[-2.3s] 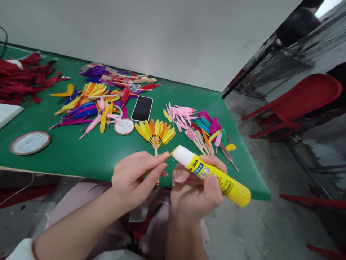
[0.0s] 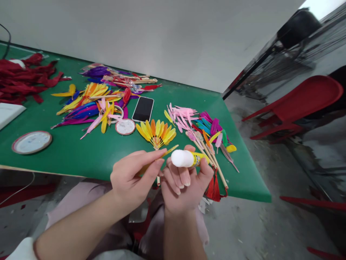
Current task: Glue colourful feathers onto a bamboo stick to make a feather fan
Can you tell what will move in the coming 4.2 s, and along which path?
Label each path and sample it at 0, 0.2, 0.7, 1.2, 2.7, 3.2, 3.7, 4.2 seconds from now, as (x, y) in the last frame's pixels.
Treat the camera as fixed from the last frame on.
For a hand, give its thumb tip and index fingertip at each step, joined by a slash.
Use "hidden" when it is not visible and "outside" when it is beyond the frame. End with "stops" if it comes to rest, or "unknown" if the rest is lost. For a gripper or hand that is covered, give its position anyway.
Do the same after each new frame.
yellow glue stick: (194, 159) (194, 159) (194, 159) (195, 159) (196, 159) (196, 158) (198, 161) (198, 164)
yellow feather: (162, 156) (162, 157) (163, 158) (165, 159) (169, 160) stops
left hand: (159, 162)/(167, 152) (161, 163)/(170, 152) (163, 164)/(174, 155) (164, 165)/(171, 155) (166, 169)/(172, 158) stops
right hand: (204, 158)/(194, 155) (203, 157)/(197, 159) (205, 158)/(197, 155) (204, 157)/(195, 147) (206, 157)/(195, 141) (204, 157)/(193, 143) (207, 160)/(197, 141) (206, 162)/(199, 149)

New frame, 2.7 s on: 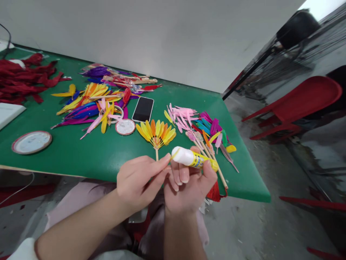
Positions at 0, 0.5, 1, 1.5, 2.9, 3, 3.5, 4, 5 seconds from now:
yellow glue stick: (196, 160) (196, 159) (198, 162) (199, 165) (196, 142) (193, 142) (189, 142) (186, 141) (187, 145)
yellow feather: (169, 160) (170, 161) (170, 160) (168, 160) (144, 141) (145, 141) (149, 144) stops
left hand: (167, 169)/(173, 158) (166, 170)/(175, 159) (166, 170)/(174, 158) (165, 169)/(173, 157) (139, 141)/(142, 140) (141, 142)/(143, 142) (145, 143)/(147, 144) (147, 144)/(149, 144) (147, 144)/(150, 144)
right hand: (206, 158)/(195, 141) (204, 157)/(193, 143) (207, 160)/(197, 142) (207, 162)/(199, 150) (189, 144)/(201, 136) (186, 144)/(197, 137) (182, 145)/(193, 138) (179, 145)/(188, 137) (184, 161)/(192, 153)

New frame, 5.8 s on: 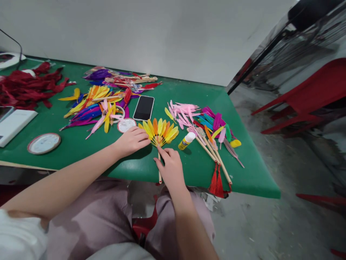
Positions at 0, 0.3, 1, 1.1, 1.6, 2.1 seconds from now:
yellow feather: (151, 142) (150, 141) (148, 139) stops
left hand: (147, 141)/(150, 142) (147, 141)/(148, 141) (143, 138)/(145, 135) (140, 135)/(141, 130) (142, 132)/(139, 119) (142, 131)/(140, 119)

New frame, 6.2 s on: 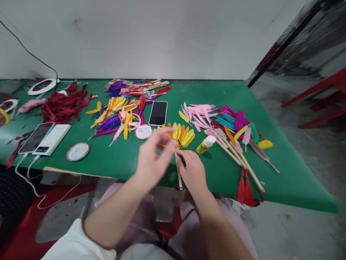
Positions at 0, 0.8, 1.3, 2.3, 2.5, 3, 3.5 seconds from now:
left hand: (172, 142)/(171, 132) (158, 139)/(153, 127) (159, 138)/(154, 127) (159, 137)/(154, 127) (154, 128)/(151, 119) (158, 121)/(163, 108) (153, 125)/(160, 112)

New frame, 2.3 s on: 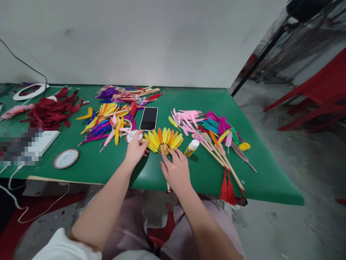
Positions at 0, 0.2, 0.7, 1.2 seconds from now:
left hand: (148, 141)/(144, 132) (142, 132)/(140, 124) (147, 126)/(151, 114) (142, 129)/(148, 118)

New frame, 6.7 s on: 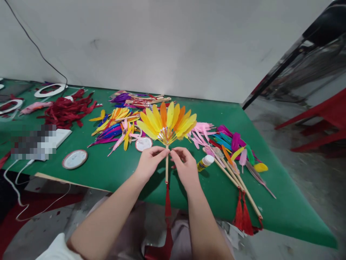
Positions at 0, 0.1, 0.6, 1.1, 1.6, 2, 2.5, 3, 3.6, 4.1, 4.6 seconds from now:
yellow feather: (147, 131) (151, 131) (155, 134) (144, 131) (143, 129) (140, 130) (140, 129) (140, 128) (140, 127) (140, 127) hidden
yellow and orange feather fan with bamboo handle: (167, 137) (170, 138) (174, 142) (164, 137) (163, 135) (161, 134) (161, 135) (160, 135) stops
left hand: (170, 150)/(170, 152) (173, 153)/(172, 155) (174, 157)/(172, 161) (168, 152)/(168, 154) (161, 145)/(162, 145) (160, 145)/(161, 145) (160, 145)/(158, 144) (158, 143)/(155, 143) (159, 144)/(158, 145) (158, 143)/(156, 144) (157, 144)/(155, 144)
right hand: (170, 151)/(171, 150) (176, 148)/(174, 147) (173, 150)/(171, 154) (166, 159)/(166, 152) (164, 158)/(164, 151) unknown

